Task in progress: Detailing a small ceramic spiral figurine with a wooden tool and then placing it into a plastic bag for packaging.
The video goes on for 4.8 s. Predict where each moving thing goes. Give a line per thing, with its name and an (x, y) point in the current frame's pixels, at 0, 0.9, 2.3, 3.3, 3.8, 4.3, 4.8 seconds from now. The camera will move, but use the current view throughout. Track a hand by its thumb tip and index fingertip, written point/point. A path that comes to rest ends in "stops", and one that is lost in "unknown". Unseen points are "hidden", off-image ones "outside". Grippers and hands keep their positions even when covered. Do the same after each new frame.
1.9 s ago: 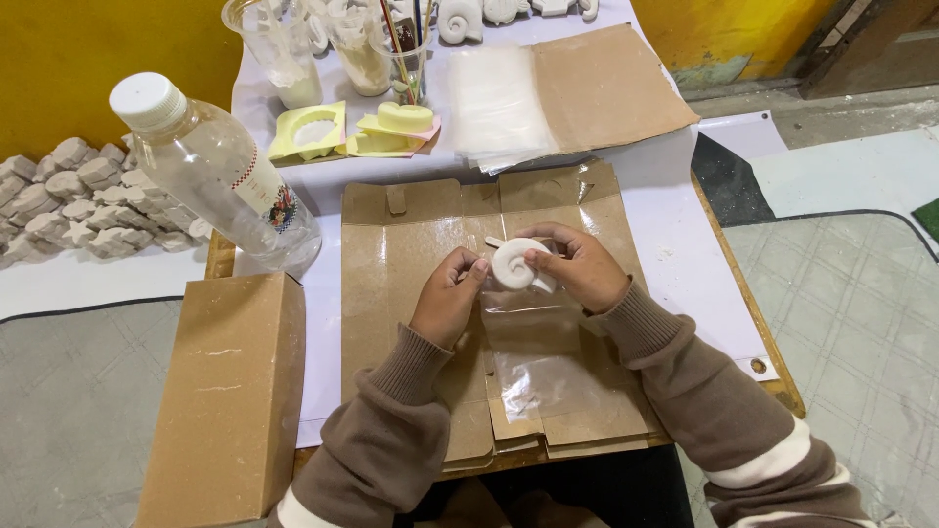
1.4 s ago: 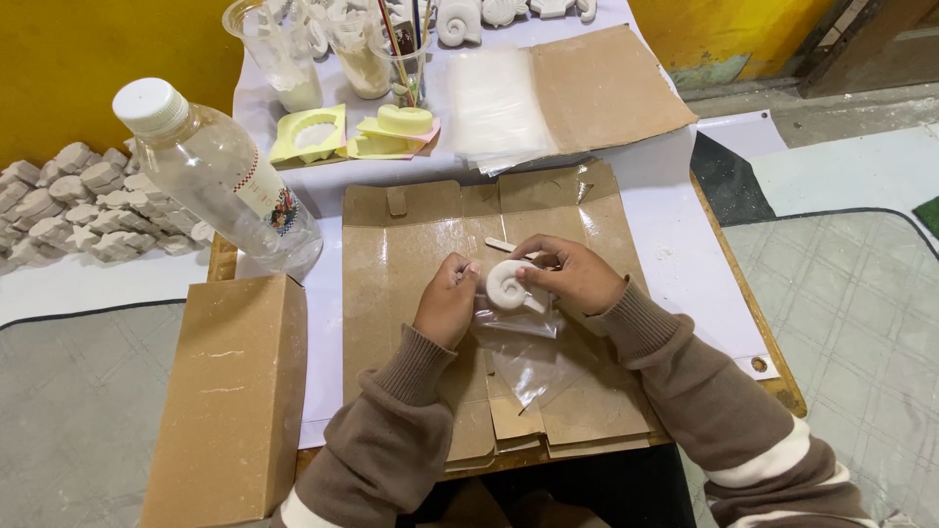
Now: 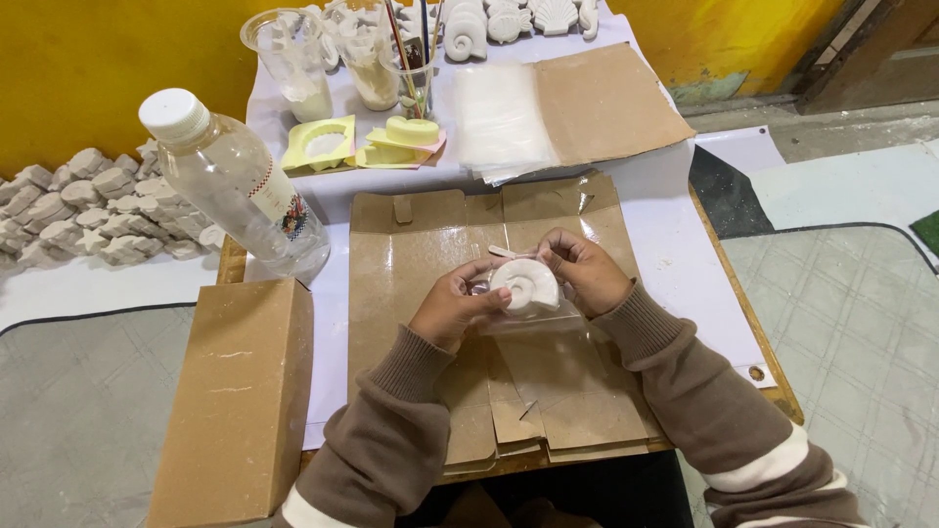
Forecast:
small clear plastic bag: (531, 337) (533, 335) (516, 354) (522, 359) (506, 343) (523, 340) (519, 328)
left hand: (512, 289)/(504, 259) (487, 268)/(496, 288) (505, 278)/(494, 255) (480, 272)/(485, 271) (512, 280)/(500, 271) (513, 283)/(506, 265) (503, 272)/(490, 256)
right hand: (539, 245)/(539, 251) (531, 256)/(526, 239) (537, 248)/(528, 247) (519, 277)/(510, 259) (524, 272)/(515, 261) (529, 248)/(526, 254) (518, 275)/(522, 235)

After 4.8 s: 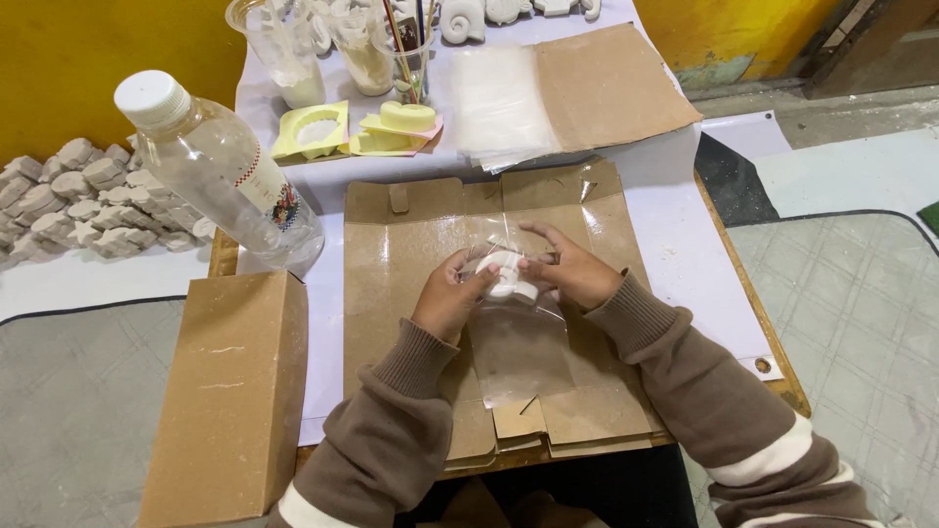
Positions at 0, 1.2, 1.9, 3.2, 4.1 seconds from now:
small clear plastic bag: (518, 323) (505, 333) (515, 318) (516, 297) (517, 277)
left hand: (501, 265)/(488, 249) (508, 277)/(499, 258) (496, 262)/(464, 233) (484, 259)/(484, 259) (508, 269)/(502, 271)
right hand: (516, 268)/(520, 227) (520, 270)/(517, 265) (514, 264)/(520, 229) (509, 271)/(505, 257) (526, 242)/(515, 242)

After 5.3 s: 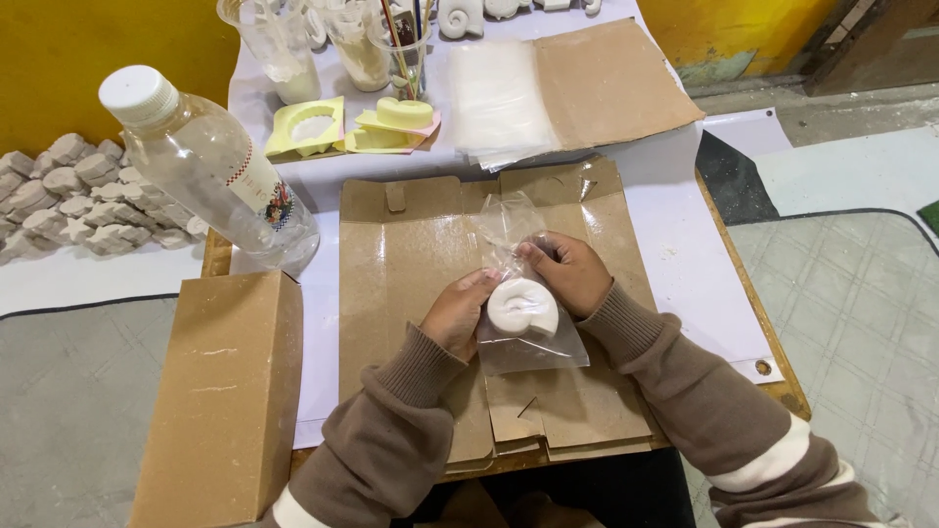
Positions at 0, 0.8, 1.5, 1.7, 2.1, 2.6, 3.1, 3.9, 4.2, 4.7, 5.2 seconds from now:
white ceramic spiral shell figurine: (522, 308) (497, 306) (511, 296) (520, 308) (509, 302) (515, 297) (512, 309) (535, 324) (532, 328) (502, 340) (490, 366)
small clear plastic bag: (524, 286) (506, 287) (516, 256) (525, 272) (511, 248) (515, 244) (517, 273) (536, 298) (533, 309) (517, 321) (510, 340)
left hand: (495, 275)/(506, 273) (473, 250)/(482, 246) (501, 268)/(505, 267) (508, 273)/(509, 284) (511, 267)/(497, 249) (490, 255)/(503, 252) (477, 256)/(502, 247) (494, 290)/(496, 282) (492, 293)/(479, 288) (492, 307)/(462, 286) (487, 313)/(453, 290)
right hand: (526, 240)/(519, 248) (493, 285)/(494, 278) (514, 244)/(518, 257) (521, 239)/(526, 252) (529, 237)/(523, 247) (539, 238)/(526, 237) (556, 249)/(541, 239) (577, 266)/(583, 263) (579, 279)/(592, 256) (595, 286)/(593, 279) (576, 336)/(571, 308)

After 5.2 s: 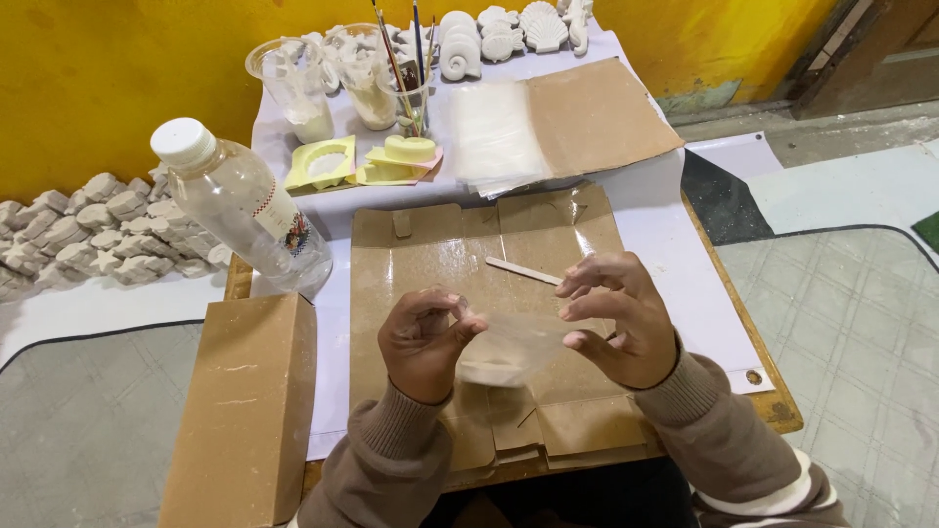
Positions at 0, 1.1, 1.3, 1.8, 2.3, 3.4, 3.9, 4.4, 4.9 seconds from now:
white ceramic spiral shell figurine: (491, 370) (517, 370) (501, 368) (489, 370) (484, 366) (516, 310) (514, 319) stops
small clear plastic bag: (509, 345) (524, 347) (517, 345) (506, 340) (509, 339) (517, 249) (514, 266) stops
left hand: (488, 321)/(457, 300) (488, 320)/(464, 303) (488, 317)/(463, 301) (482, 310)/(457, 293) (477, 308)/(448, 290) (503, 286)/(499, 279) (491, 281)/(493, 272) (501, 299)/(494, 269) (502, 278)/(499, 263)
right hand: (569, 339)/(564, 313) (593, 345)/(595, 348) (577, 335)/(590, 338) (567, 369)/(559, 365) (574, 381)/(591, 245) (516, 298)/(514, 279) (528, 289)/(520, 276) (527, 300)/(522, 275) (528, 277)/(520, 267)

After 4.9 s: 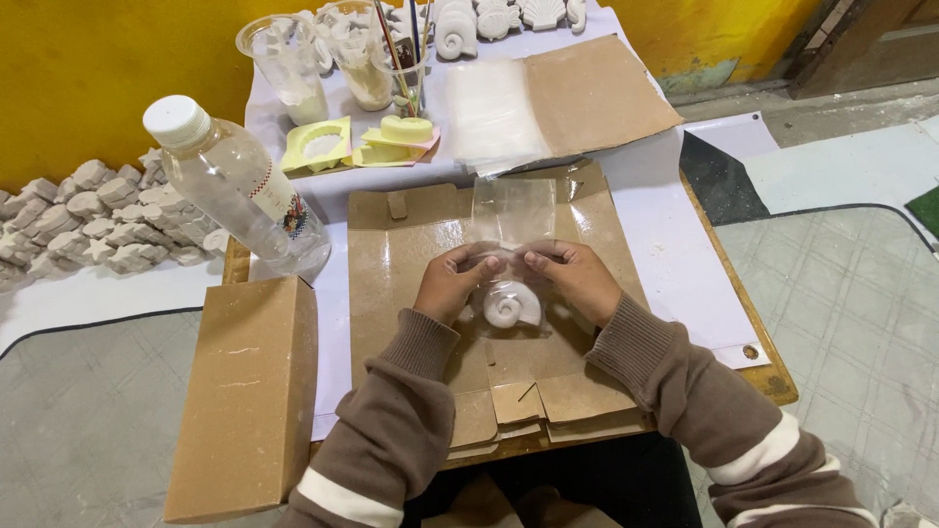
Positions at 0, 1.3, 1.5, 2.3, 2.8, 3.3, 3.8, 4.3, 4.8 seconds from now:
white ceramic spiral shell figurine: (511, 305) (514, 306) (515, 308) (511, 305) (509, 305) (513, 305) (527, 298) (500, 280) (500, 290)
small clear plastic bag: (512, 252) (514, 276) (512, 272) (512, 264) (511, 264) (511, 277) (521, 263) (506, 261) (506, 266)
left hand: (499, 259)/(495, 245) (480, 233)/(485, 228) (496, 247)/(477, 214) (485, 249)/(478, 234) (478, 257)/(478, 230) (504, 280)/(473, 223) (538, 308)/(528, 278) (518, 288)/(512, 254) (511, 294)/(478, 233)
right hand: (525, 258)/(516, 248) (555, 225)/(537, 217) (532, 246)/(537, 203) (547, 240)/(564, 192) (534, 255)/(535, 224) (532, 259)/(529, 238) (541, 253)/(550, 219) (515, 291)/(493, 273) (524, 281)/(499, 265)

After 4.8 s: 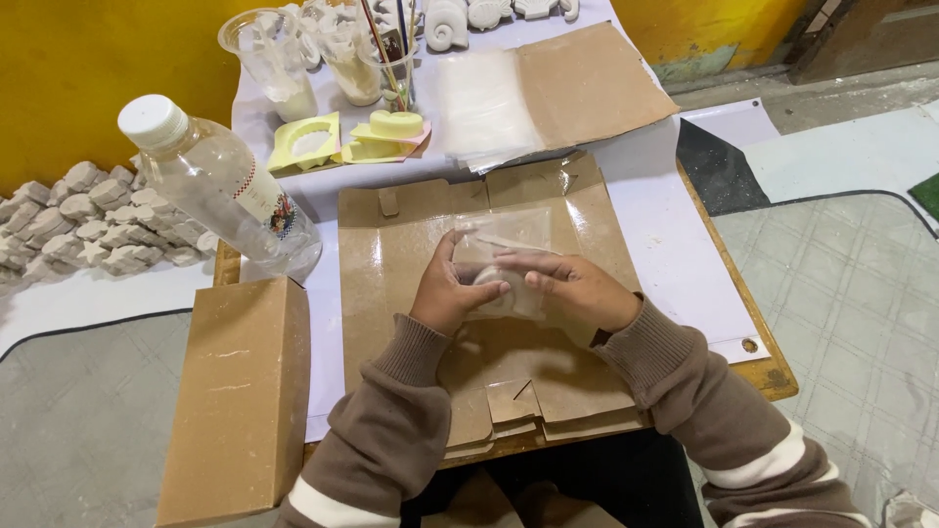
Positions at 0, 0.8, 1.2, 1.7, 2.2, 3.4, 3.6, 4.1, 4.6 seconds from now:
white ceramic spiral shell figurine: (497, 287) (506, 381) (491, 404) (492, 302) (513, 277) (501, 282) stops
small clear plastic bag: (503, 263) (532, 366) (539, 388) (512, 262) (511, 256) (508, 259) stops
left hand: (508, 291)/(474, 229) (510, 373)/(524, 344) (504, 401)/(524, 367) (489, 296)/(486, 243) (514, 270)/(502, 241) (474, 248)/(480, 241) (472, 249)/(476, 240) (463, 243)/(472, 236) (458, 243)/(465, 237)
right hand: (521, 278)/(495, 262) (528, 320)/(524, 322) (545, 334)/(547, 354) (618, 186)/(599, 177) (542, 242)/(544, 193) (532, 248)/(535, 210) (537, 243)/(530, 220) (535, 244)/(527, 219) (540, 241)/(536, 205)

